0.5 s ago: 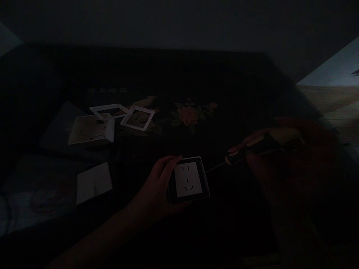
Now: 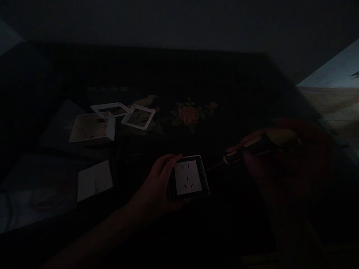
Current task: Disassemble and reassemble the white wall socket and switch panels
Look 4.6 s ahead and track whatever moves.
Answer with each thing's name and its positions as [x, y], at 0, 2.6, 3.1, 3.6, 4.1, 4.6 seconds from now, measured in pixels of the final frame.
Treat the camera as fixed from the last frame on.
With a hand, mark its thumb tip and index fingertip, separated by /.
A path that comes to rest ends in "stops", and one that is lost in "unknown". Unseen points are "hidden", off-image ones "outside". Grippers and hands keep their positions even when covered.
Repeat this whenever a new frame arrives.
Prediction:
yellow and black screwdriver: [254, 146] [219, 138] [219, 135] [223, 135] [222, 135] [225, 138]
white five-hole wall socket in its box: [188, 177] [189, 166] stops
left hand: [183, 196]/[181, 157] [196, 193]/[196, 166] [187, 182]/[191, 151] [187, 183]/[183, 144] [183, 182]/[179, 144] [184, 182]/[180, 144]
right hand: [238, 153]/[271, 121] [204, 141]/[201, 131] [201, 139]/[207, 129] [220, 141]/[199, 115] [218, 137]/[210, 119] [225, 138]/[205, 122]

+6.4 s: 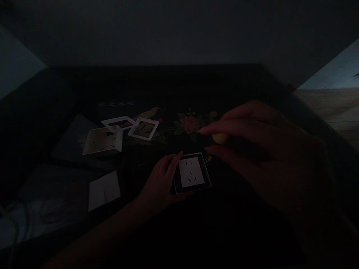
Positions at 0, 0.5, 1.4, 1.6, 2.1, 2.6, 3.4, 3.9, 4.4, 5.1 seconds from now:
yellow and black screwdriver: [216, 145] [217, 143] [215, 146] [216, 147] [215, 145] [216, 144] [217, 142] [217, 142] [219, 139] [220, 138]
right hand: [215, 141]/[200, 131] [218, 140]/[199, 129] [215, 145]/[199, 136] [211, 150]/[196, 141] [211, 147]/[204, 129] [210, 147]/[200, 129] [219, 144]/[197, 123] [214, 146]/[201, 129] [215, 139]/[208, 129] [221, 142]/[203, 109]

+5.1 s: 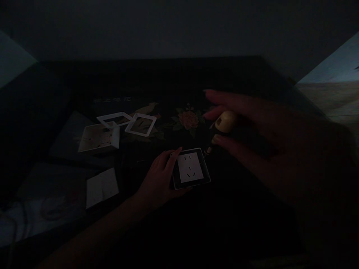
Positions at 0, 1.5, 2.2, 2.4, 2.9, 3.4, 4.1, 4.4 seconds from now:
yellow and black screwdriver: [220, 131] [219, 134] [220, 143] [226, 144] [227, 140] [233, 146] [232, 145] [236, 143]
right hand: [221, 135]/[202, 100] [213, 144]/[201, 125] [219, 146]/[196, 140] [215, 150]/[199, 136] [216, 145]/[205, 135] [224, 151]/[211, 147] [223, 148]/[209, 139] [230, 137]/[218, 138]

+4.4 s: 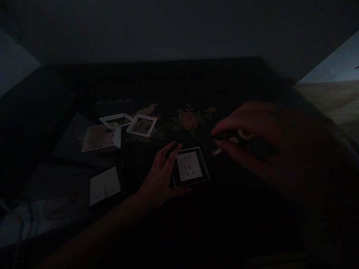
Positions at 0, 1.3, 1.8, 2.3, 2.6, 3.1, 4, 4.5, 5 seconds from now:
yellow and black screwdriver: [231, 142] [247, 121] [247, 119] [245, 119] [244, 118] [246, 118] [241, 110] [206, 158] [155, 133]
left hand: [190, 189]/[182, 146] [197, 161]/[197, 159] [197, 157]/[198, 157] [197, 155]/[197, 156] [197, 156]/[201, 155] [199, 156]/[206, 155] [135, 152]/[139, 151] [213, 174]/[221, 121] [165, 141]/[174, 117]
right hand: [226, 136]/[215, 137] [239, 115]/[231, 113] [240, 114]/[233, 111] [238, 114]/[232, 113] [237, 115]/[231, 112] [238, 114]/[232, 111] [226, 113]/[237, 90] [199, 166]/[182, 143] [196, 193]/[184, 151]

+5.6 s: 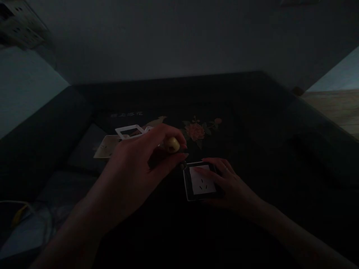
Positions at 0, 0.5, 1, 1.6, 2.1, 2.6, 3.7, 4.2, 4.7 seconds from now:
yellow and black screwdriver: [176, 151] [176, 152] [179, 153] [185, 157] [194, 161] [192, 156] [189, 158] [195, 164] [196, 171]
left hand: [184, 152]/[184, 145] [186, 153]/[185, 148] [189, 156]/[188, 150] [188, 162]/[204, 143] [192, 168]/[217, 143] [194, 162]/[210, 140] [201, 164]/[207, 144] [207, 171]/[212, 158] [205, 174]/[214, 164]

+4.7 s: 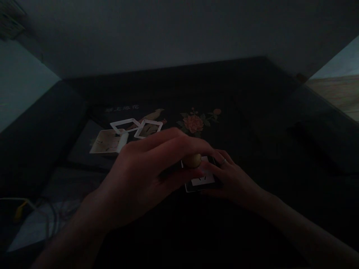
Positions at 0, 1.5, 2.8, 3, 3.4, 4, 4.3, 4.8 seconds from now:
yellow and black screwdriver: [192, 161] [182, 145] [179, 153] [177, 151] [186, 149] [188, 146] [181, 154] [183, 153]
left hand: [201, 165]/[211, 153] [186, 150]/[198, 130] [187, 152]/[183, 144] [181, 154]/[188, 138] [186, 149]/[195, 135] [188, 157]/[198, 128] [193, 154]/[185, 144] [183, 159]/[191, 140]

